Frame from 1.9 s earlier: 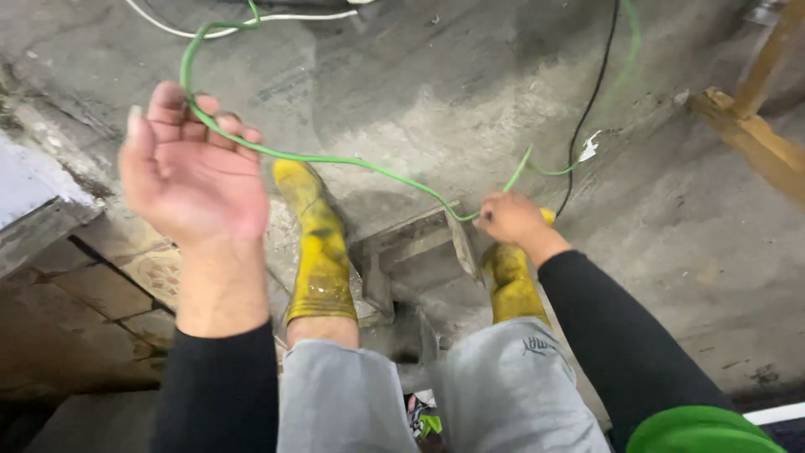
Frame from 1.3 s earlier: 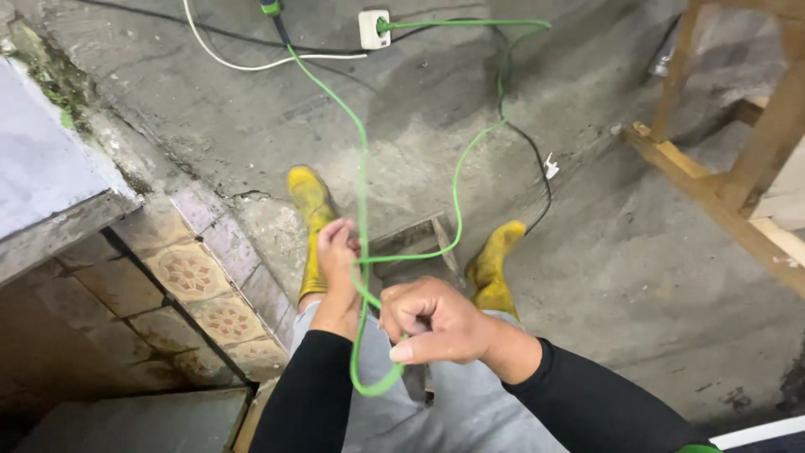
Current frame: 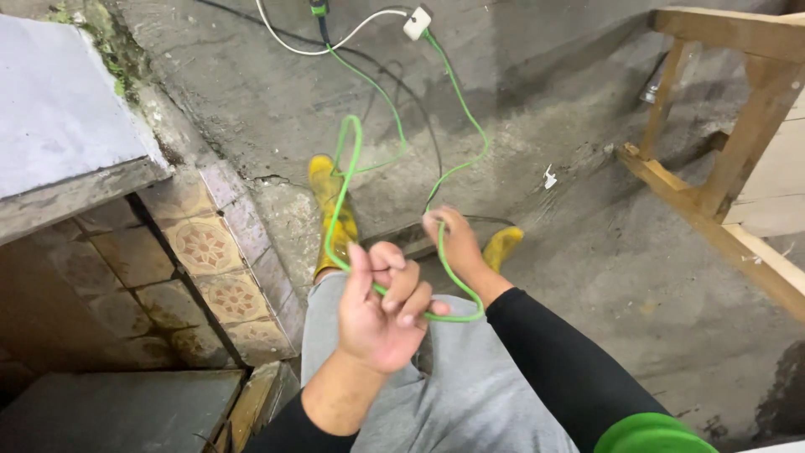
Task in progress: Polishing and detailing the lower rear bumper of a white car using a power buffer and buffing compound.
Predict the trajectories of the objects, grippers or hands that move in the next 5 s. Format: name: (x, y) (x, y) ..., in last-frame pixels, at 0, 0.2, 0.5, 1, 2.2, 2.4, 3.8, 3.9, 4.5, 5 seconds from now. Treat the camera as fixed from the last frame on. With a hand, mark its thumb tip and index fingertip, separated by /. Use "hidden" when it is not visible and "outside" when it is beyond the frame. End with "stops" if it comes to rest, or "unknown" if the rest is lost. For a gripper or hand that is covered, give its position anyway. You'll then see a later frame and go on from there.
green power cord: (377, 289) (367, 306) (517, 237) (464, 218) (395, 241) (393, 249) (394, 255) (387, 252) (377, 259) (376, 253)
white extension socket: (418, 23) (418, 23) (418, 23) (418, 23) (407, 93) (423, 75) (413, 102) (421, 92) (342, 77) (416, 87)
left hand: (346, 247)/(391, 261) (283, 258)/(352, 230) (423, 277)/(410, 221) (448, 239)/(443, 248) (442, 250)/(444, 270) (438, 253)/(441, 274) (438, 264)/(438, 287) (430, 256)/(436, 280) (406, 260)/(425, 267) (405, 252)/(425, 259)
right hand: (427, 222)/(430, 213) (461, 206)/(441, 228) (534, 211)/(500, 261) (538, 195)/(497, 207) (478, 123)/(472, 126) (500, 105)/(483, 111) (486, 139)/(469, 146) (501, 124)/(480, 127) (417, 159)/(407, 149) (479, 136)/(455, 135)

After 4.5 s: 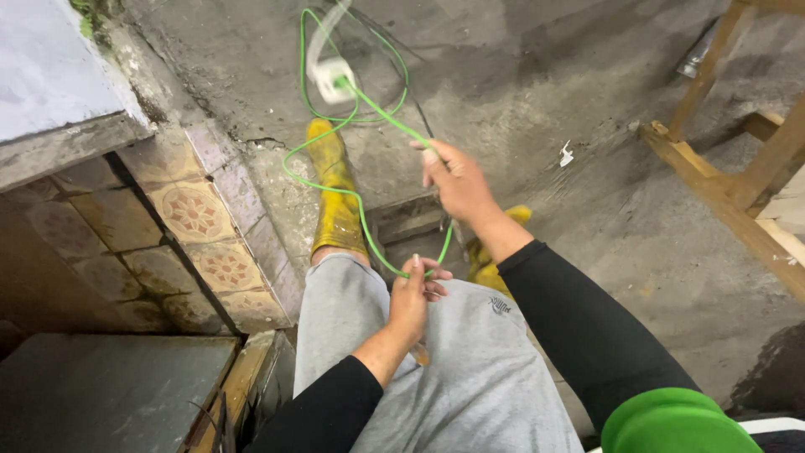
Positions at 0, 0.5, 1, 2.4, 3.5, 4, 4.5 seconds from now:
green power cord: (384, 262) (383, 258) (391, 236) (443, 84) (507, 119) (412, 41) (412, 41)
white extension socket: (333, 81) (422, 96) (480, 3) (524, 15) hidden hidden hidden
left hand: (414, 260)/(434, 266) (413, 253)/(434, 259) (368, 219)/(384, 229) (453, 115)/(419, 5) (519, 275)/(521, 260) (450, 220)/(446, 191) (385, 221)/(374, 212)
right hand: (423, 158)/(411, 145) (492, 132)/(464, 130) (545, 124)/(521, 114) (662, 30)/(658, 2) (621, 84)/(526, 100) (660, 56)/(605, 34) (439, 225)/(453, 221)

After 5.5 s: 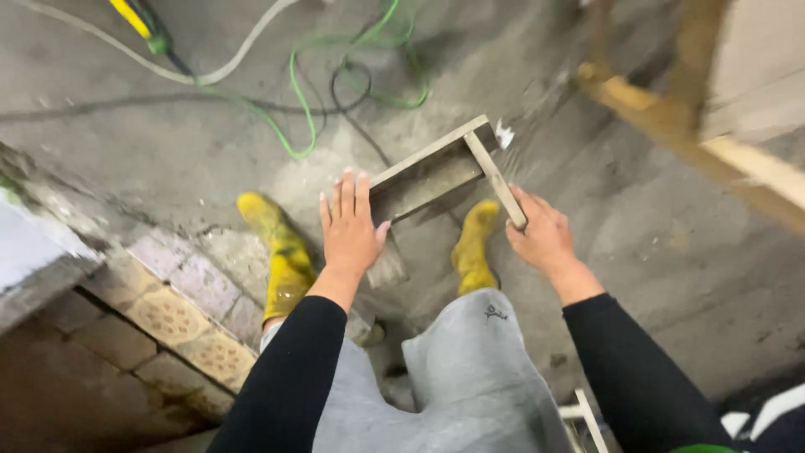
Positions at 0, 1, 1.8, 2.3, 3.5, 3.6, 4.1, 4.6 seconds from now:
small weathered wooden stool: (428, 182) outside outside outside (441, 408) (336, 350) (262, 79) (382, 92)
wooden chair: (717, 101) (776, 148) (748, 175) (762, 199) outside stops
left hand: (385, 224)/(359, 175) (496, 326)/(487, 293) (590, 315)/(632, 280) (622, 272)/(677, 229) (491, 264)/(480, 210) (473, 250)/(437, 194) (399, 164)/(353, 136) (413, 158)/(392, 151)
right hand: (508, 221)/(510, 186) (701, 328)/(719, 278) (744, 346)/(774, 322) (718, 284)/(721, 294) (553, 199)/(575, 153) (499, 191)/(511, 124) (443, 154)/(434, 120) (454, 151)/(431, 144)

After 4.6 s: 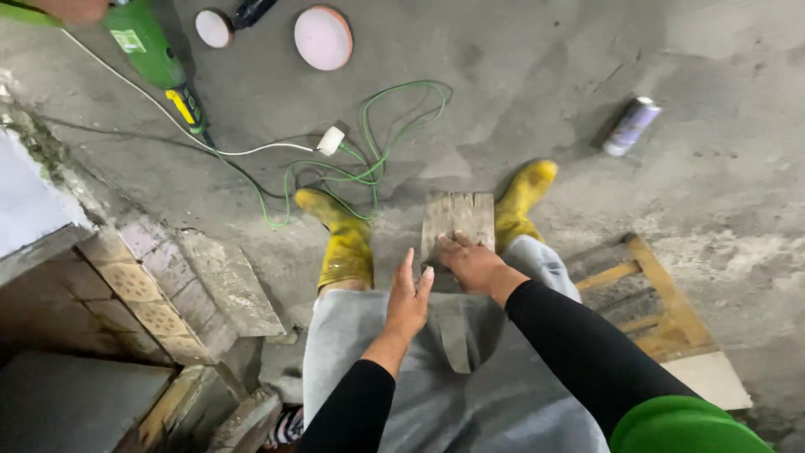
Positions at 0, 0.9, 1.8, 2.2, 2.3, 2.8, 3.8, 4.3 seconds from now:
black squeeze bottle: (252, 10) (252, 10) (356, 98) (378, 125) (385, 139) (423, 143) (452, 223) outside
left hand: (429, 270)/(409, 249) (396, 191)/(382, 169) (372, 120)/(358, 85) (379, 126)/(364, 113) (393, 142)/(372, 126) (436, 141)/(412, 123) (373, 272)/(346, 248) (373, 289)/(349, 268)
right hand: (460, 274)/(442, 256) (415, 257)/(430, 230) (442, 243)/(437, 190) (456, 210)/(464, 170) (455, 199)/(467, 161) (460, 166)/(455, 151) (423, 260)/(444, 236) (210, 230)/(236, 181)

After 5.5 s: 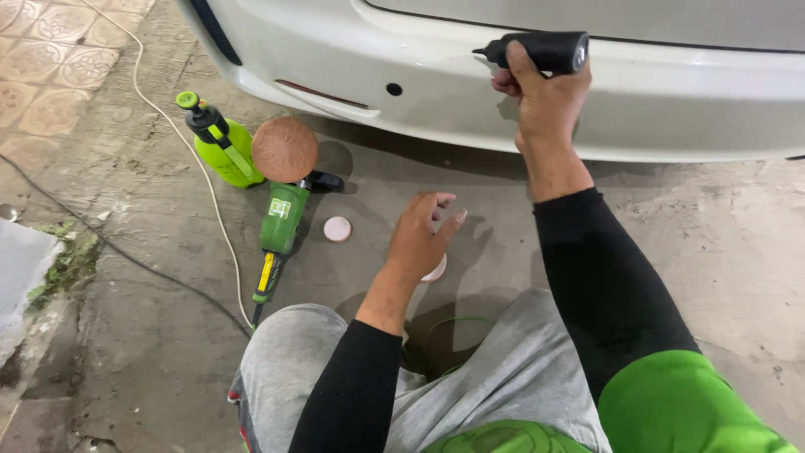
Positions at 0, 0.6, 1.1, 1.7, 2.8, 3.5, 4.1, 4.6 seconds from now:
black squeeze bottle: (538, 52) (557, 61) (661, 90) (679, 124) (597, 160) (556, 146) (504, 132) (469, 156)
left hand: (461, 218)/(450, 198) (474, 231)/(463, 212) (506, 276)/(504, 234) (508, 278)/(505, 240) (506, 274)/(501, 238) (503, 269)/(495, 236) (492, 264)/(484, 234) (485, 274)/(472, 240)
right hand: (510, 45)/(527, 44) (529, 56)/(554, 51) (634, 77)/(642, 79) (662, 115)/(681, 115) (576, 155)/(604, 147) (532, 144)/(561, 133) (479, 133)/(507, 121) (450, 161)/(471, 146)

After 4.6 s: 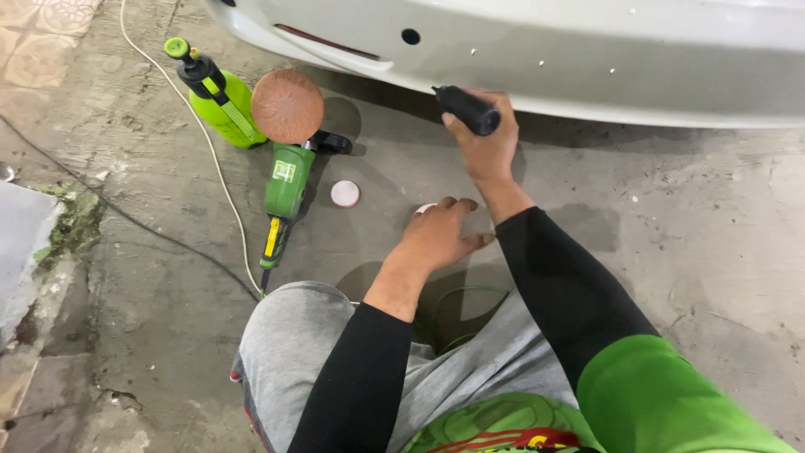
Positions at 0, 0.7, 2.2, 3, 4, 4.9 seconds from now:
black squeeze bottle: (468, 109) (497, 113) (614, 121) (500, 230) (500, 194) (500, 194)
left hand: (488, 239)/(473, 203) (467, 244)/(471, 207) (476, 253)/(472, 218) (472, 255)/(462, 226) (494, 224)/(499, 205) (494, 196)/(487, 181)
right hand: (447, 116)/(470, 97) (474, 118)/(499, 102) (596, 119)/(617, 116) (491, 226)/(495, 235) (500, 192)/(510, 176) (578, 102)/(599, 54)

